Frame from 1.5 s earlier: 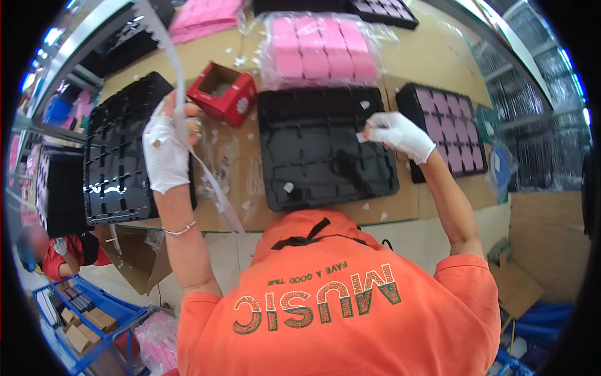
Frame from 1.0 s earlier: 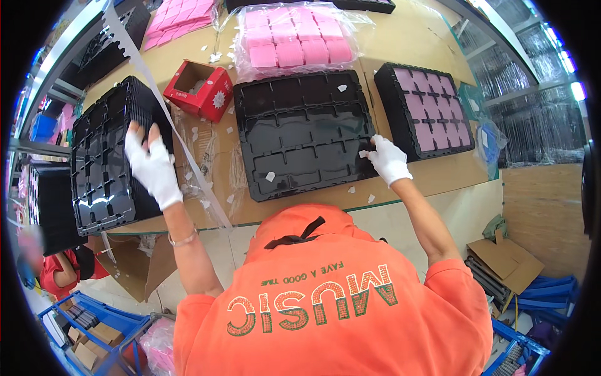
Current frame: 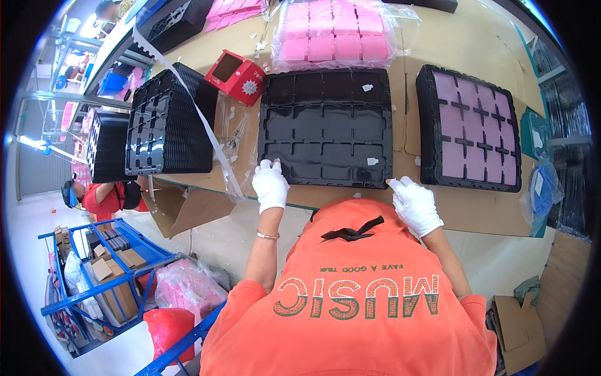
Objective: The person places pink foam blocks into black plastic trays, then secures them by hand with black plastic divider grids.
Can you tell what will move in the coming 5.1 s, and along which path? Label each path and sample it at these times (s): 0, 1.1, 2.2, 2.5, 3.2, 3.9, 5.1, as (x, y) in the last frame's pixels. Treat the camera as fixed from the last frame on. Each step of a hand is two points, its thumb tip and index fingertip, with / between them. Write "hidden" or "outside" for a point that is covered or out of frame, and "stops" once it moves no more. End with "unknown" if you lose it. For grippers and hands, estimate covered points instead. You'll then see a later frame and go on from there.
small white adhesive tab: (276, 163) (266, 171) hidden hidden hidden hidden hidden
left hand: (278, 172)/(276, 163) (263, 169)/(259, 169) (366, 163)/(361, 161) (354, 161)/(354, 157) (366, 168)/(363, 165) (362, 163)/(357, 161) (355, 172)/(356, 169)

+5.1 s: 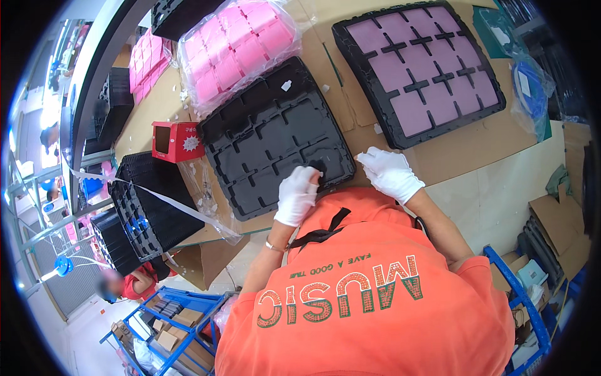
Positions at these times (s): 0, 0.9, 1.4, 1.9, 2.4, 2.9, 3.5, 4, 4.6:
left hand: (317, 177)/(317, 174) (256, 101)/(254, 102) (291, 86)/(288, 88) (283, 95)/(279, 99) (287, 90)/(291, 83) (290, 99)/(292, 94) (169, 140)/(166, 139) (172, 111)/(169, 109) (227, 103)/(209, 90)
right hand: (369, 169)/(363, 161) (358, 136)/(353, 129) (355, 147)/(351, 140) (355, 147)/(351, 141) (349, 155)/(347, 148) (351, 159)/(349, 154) (343, 148)/(341, 142) (297, 38)/(300, 34) (295, 53)/(309, 33)

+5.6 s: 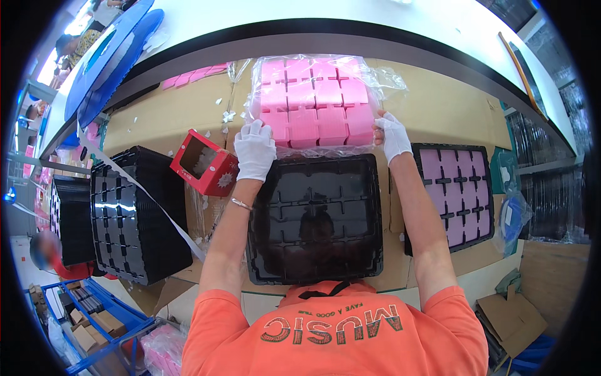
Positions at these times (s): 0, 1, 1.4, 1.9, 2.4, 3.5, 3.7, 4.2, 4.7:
pink foam sheet: (314, 98) (315, 96) (314, 106) (306, 194) (311, 220) stops
left hand: (271, 137)/(267, 131) (277, 135)/(275, 122) (258, 144)/(259, 136) (260, 246)/(264, 241) (263, 266)/(267, 264) (284, 276)/(274, 259) (280, 283)/(269, 268) (277, 204)/(269, 191) (276, 205)/(266, 190)
right hand: (375, 120)/(376, 112) (363, 127)/(366, 124) (373, 135)/(369, 126) (364, 237)/(360, 235) (360, 264)/(359, 264) (361, 256)/(356, 249) (370, 261)/(363, 254) (354, 178)/(349, 171) (357, 181)/(352, 174)

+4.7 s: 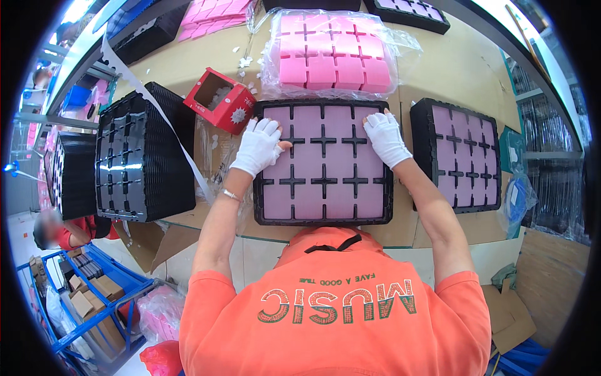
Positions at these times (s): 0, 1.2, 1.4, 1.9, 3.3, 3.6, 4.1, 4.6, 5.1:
black plastic tray: (323, 161) (321, 161) (329, 163) (482, 224) (456, 160) (459, 157) (460, 153) (435, 186) (435, 186)
pink foam sheet: (323, 161) (321, 163) (330, 164) (478, 240) (458, 160) (460, 157) (464, 164) stops
white strip of adhesive tabs: (164, 118) (164, 118) (164, 118) (164, 118) (164, 118) (164, 118) (164, 118) (149, 101) (140, 107)
blue tape reel: (131, 13) (131, 13) (131, 13) (131, 13) (131, 13) (131, 13) (131, 13) (131, 13) (109, 13)
left hand: (287, 145)/(278, 131) (247, 159)/(245, 154) (242, 163)/(241, 157) (367, 215)/(368, 218) (420, 161)/(419, 161) (421, 156)/(420, 157) (350, 135)/(350, 136) (213, 121)/(205, 111) (154, 129)/(163, 125)
right hand: (369, 129)/(365, 122) (391, 150)/(385, 147) (401, 151)/(394, 148) (528, 272)/(532, 264) (493, 161)/(491, 161) (496, 155)/(493, 155) (492, 139)/(491, 130) (328, 145)/(322, 140) (119, 22)/(110, 6)

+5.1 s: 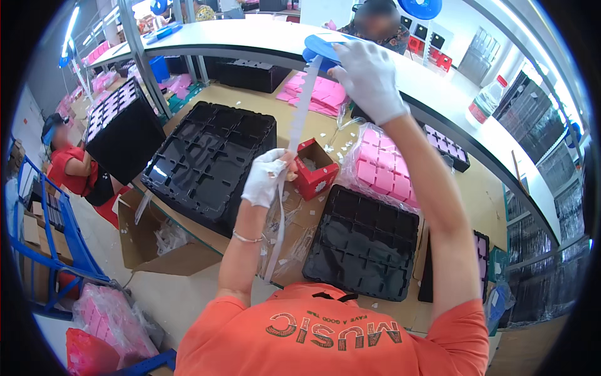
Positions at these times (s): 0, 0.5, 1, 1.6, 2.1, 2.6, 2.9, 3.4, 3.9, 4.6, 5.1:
white strip of adhesive tabs: (296, 132) (273, 161) (301, 170) (313, 162) (301, 173) (308, 169) (306, 165) (300, 176) (295, 190) (288, 185) (299, 175)
blue tape reel: (331, 52) (329, 72) stops
small white adhesive tab: hidden hidden hidden (312, 202) (346, 205) (345, 193) (345, 196) (345, 201) (346, 206) stops
small white adhesive tab: hidden hidden hidden hidden hidden hidden hidden (308, 203) (325, 263) stops
left hand: (289, 155)/(293, 157) (271, 219)/(278, 213) (292, 218)/(304, 227) (301, 221)/(308, 229) (299, 214)/(301, 207) (297, 208)/(305, 217) (297, 212)/(305, 222) (293, 213)/(299, 220) (287, 200)/(292, 203) (280, 209)/(299, 219) (289, 206)/(290, 212)
right hand: (339, 69)/(344, 52) (398, 63)/(389, 49) (313, 200)/(298, 200) (312, 205)/(313, 212) (345, 205)/(348, 206) (343, 197)/(344, 194) (312, 195)/(300, 196) (313, 201)/(315, 205) (326, 262)/(333, 258) (293, 189)/(285, 196) (299, 194)/(303, 201)

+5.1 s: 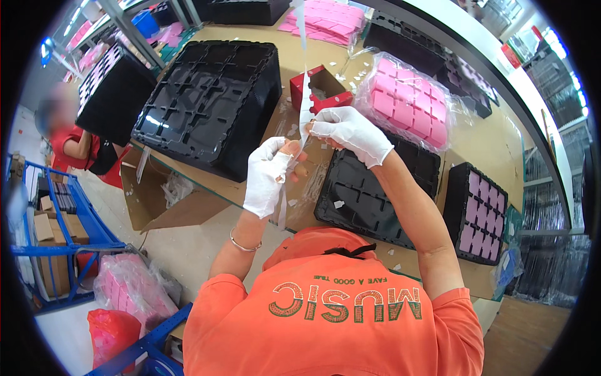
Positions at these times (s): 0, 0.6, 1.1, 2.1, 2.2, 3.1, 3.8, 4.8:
white strip of adhesive tabs: (306, 103) (298, 102) (286, 86) (298, 90) (302, 91) (299, 124) stops
small white adhesive tab: (309, 127) (431, 162) (419, 167) (426, 169) stops
small white adhesive tab: hidden hidden hidden (308, 112) (309, 114) (411, 228) stops
left hand: (295, 141)/(298, 147) (286, 126)/(294, 127) (283, 121)/(301, 129) (300, 132)/(315, 147) (298, 131)/(312, 148) (280, 190)/(272, 175) (327, 208)/(325, 203) (322, 203)/(317, 204)
right hand: (307, 126)/(312, 134) (430, 159)/(431, 168) (420, 168)/(430, 171) (310, 110)/(309, 118) (310, 112)/(312, 120) (408, 228)/(413, 231) (408, 245)/(404, 233) (419, 245)/(415, 238)

